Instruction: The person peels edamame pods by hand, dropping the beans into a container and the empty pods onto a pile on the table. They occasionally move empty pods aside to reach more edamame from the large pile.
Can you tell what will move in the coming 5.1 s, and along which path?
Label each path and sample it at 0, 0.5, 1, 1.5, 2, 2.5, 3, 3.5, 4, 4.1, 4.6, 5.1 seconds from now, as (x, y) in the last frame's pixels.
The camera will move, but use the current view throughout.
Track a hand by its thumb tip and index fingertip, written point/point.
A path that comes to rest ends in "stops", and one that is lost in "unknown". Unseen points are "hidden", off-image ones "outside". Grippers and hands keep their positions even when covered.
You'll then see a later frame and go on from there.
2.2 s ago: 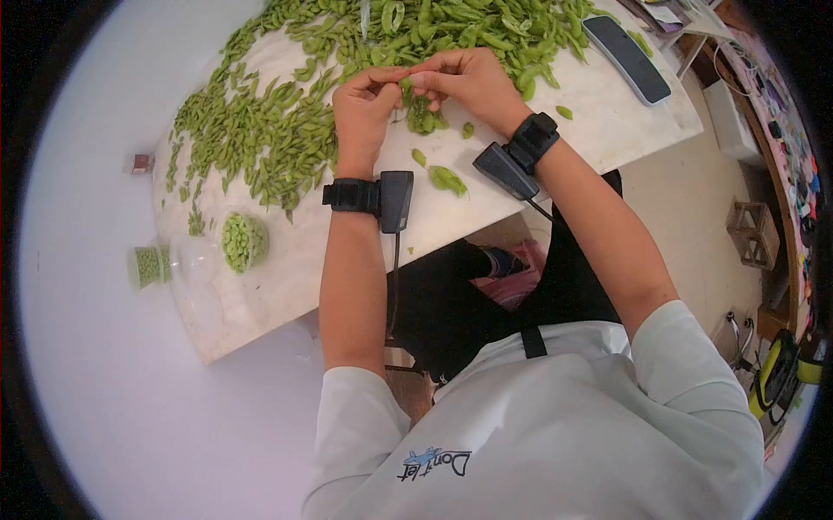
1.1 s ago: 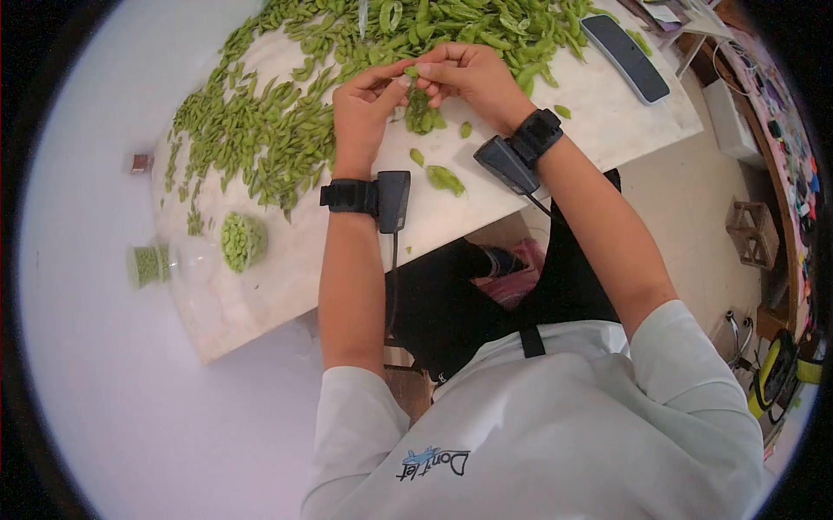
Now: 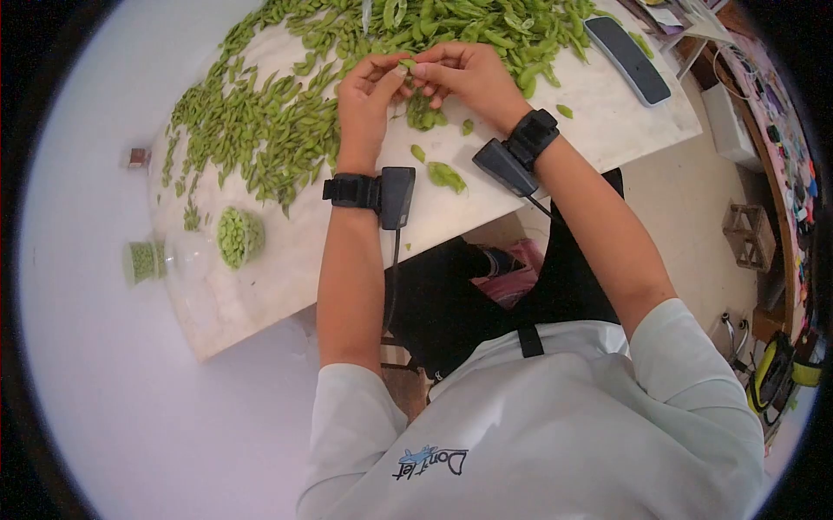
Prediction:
right hand: (420, 71)/(413, 67) (422, 66)/(416, 68) (420, 73)/(415, 70) (420, 71)/(417, 72) (418, 78)/(416, 77) (423, 62)/(416, 69) (418, 68)/(422, 83) (415, 75)/(424, 94) (417, 68)/(423, 90) (419, 65)/(424, 88) (420, 65)/(427, 93) (427, 54)/(434, 88)

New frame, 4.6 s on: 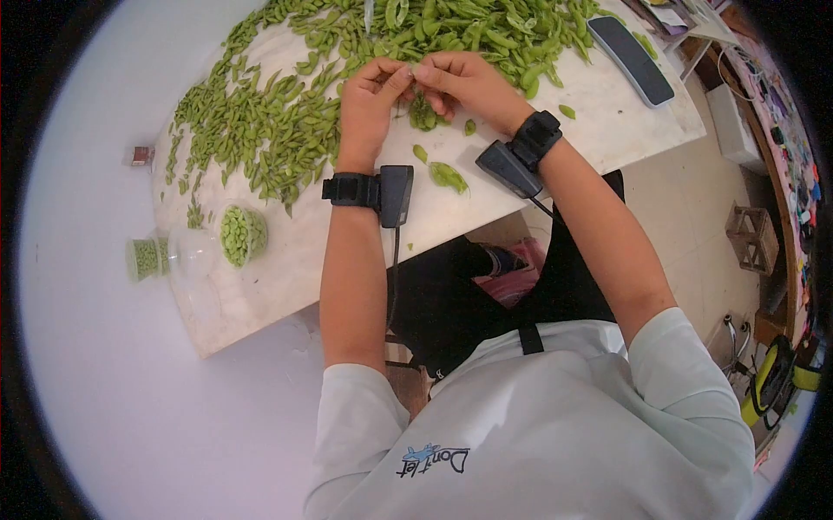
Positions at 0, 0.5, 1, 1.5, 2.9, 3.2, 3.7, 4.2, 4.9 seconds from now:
green edamame pod: hidden hidden hidden hidden hidden hidden hidden (341, 97) (400, 70)
left hand: (404, 71)/(410, 71) (396, 63)/(403, 69) (391, 60)/(397, 61) (405, 65)/(414, 61) (222, 241)/(212, 233) (254, 188)/(259, 180) (331, 104)/(330, 96) (335, 99)/(328, 92) (399, 75)/(401, 62)
right hand: (422, 66)/(429, 94) (429, 56)/(435, 90) (421, 63)/(434, 96) (426, 58)/(438, 93) (427, 57)/(414, 68) (439, 62)/(417, 63) (435, 63)/(417, 67) (430, 66)/(415, 70) (414, 75)/(420, 94)

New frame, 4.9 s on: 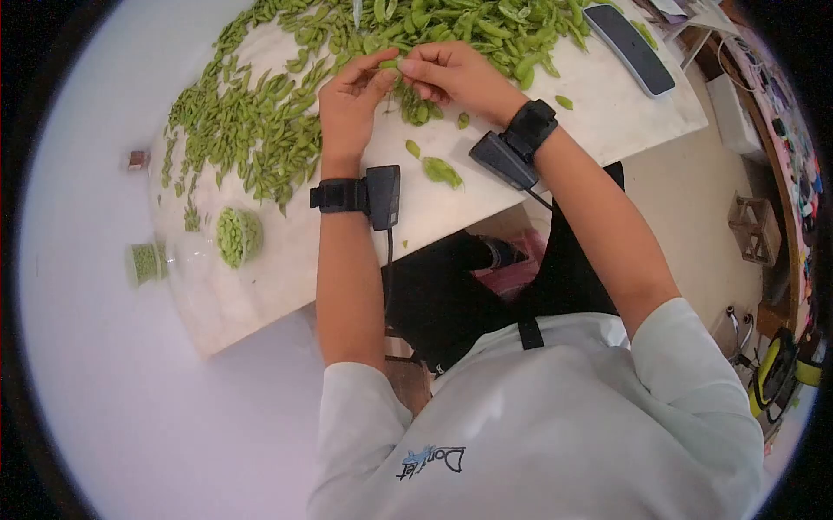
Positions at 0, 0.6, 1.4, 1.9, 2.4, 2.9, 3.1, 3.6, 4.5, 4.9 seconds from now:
green edamame pod: (389, 64) (396, 74) (370, 58) (400, 68) stops
left hand: (388, 70)/(390, 55) (382, 67)/(393, 64) (367, 65)/(364, 51) (398, 76)/(397, 65) (399, 76)/(399, 71) (394, 72)/(395, 69) (391, 70)/(389, 64) (376, 65)/(382, 61) (397, 73)/(403, 66) (390, 71)/(399, 65)
right hand: (403, 69)/(410, 88) (400, 83)/(411, 97) (418, 46)/(409, 43) (405, 69)/(401, 72) (405, 72)/(404, 76) (407, 70)/(398, 67) (408, 70)/(403, 66) (411, 63)/(408, 62) stops

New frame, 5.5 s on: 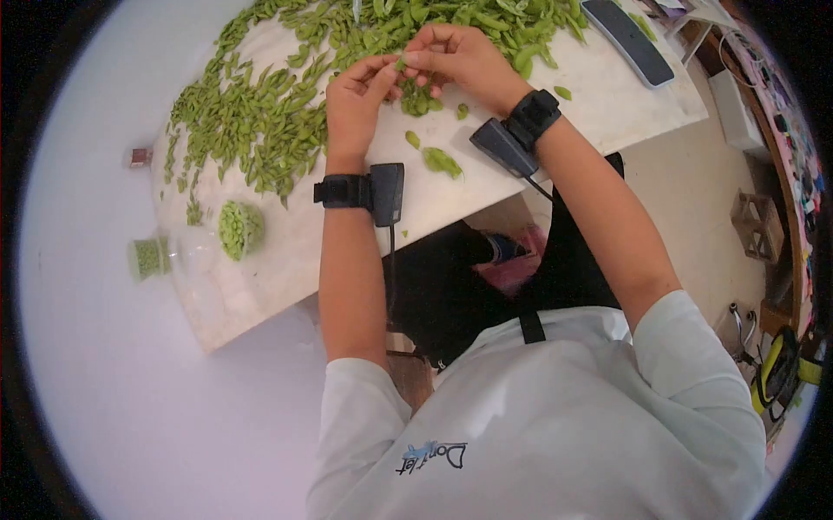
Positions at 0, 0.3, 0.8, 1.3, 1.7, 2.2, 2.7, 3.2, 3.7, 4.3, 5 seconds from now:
green edamame pod: hidden hidden hidden hidden hidden hidden hidden hidden (340, 36) (397, 46) (402, 52)
left hand: (391, 69)/(398, 61) (389, 69)/(399, 64) (388, 69)/(397, 63) (392, 68)/(402, 69) (274, 106)/(278, 102) (212, 227)/(204, 232) (244, 101)/(241, 96) (264, 89)/(261, 82) (342, 41)/(346, 30) (390, 53)/(394, 38) (394, 62)/(396, 47)
right hand: (410, 58)/(406, 60) (407, 65)/(405, 67) (405, 68)/(403, 70) (407, 68)/(404, 68) (422, 32)/(419, 10) (415, 49)/(409, 52) (416, 44)/(419, 58) (417, 45)/(414, 53) (417, 39)/(409, 52) (408, 52)/(410, 63) (410, 53)/(407, 58)

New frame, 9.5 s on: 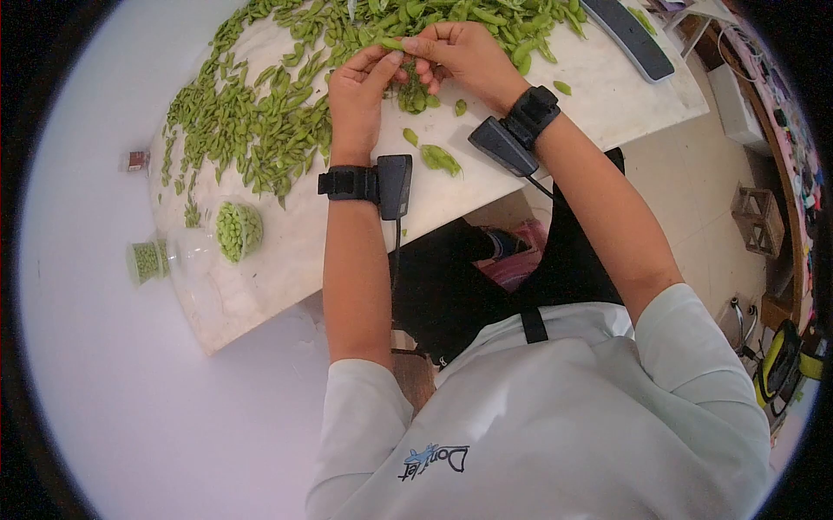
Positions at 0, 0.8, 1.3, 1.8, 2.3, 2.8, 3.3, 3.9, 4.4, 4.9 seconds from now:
left hand: (394, 58)/(398, 52) (394, 60)/(401, 52) (395, 62)/(398, 47) (394, 54)/(395, 38) (391, 53)/(387, 41) (396, 53)/(400, 50) (381, 49)/(380, 52) (401, 55)/(396, 47) (402, 54)/(402, 66) (317, 51)/(332, 76)
right hand: (408, 45)/(413, 62) (406, 51)/(416, 67) (410, 47)/(424, 72) (410, 40)/(417, 66) (407, 43)/(419, 68) (406, 45)/(420, 68) (405, 42)/(421, 67) (407, 45)/(422, 66) (407, 42)/(419, 67) (435, 9)/(426, 16)

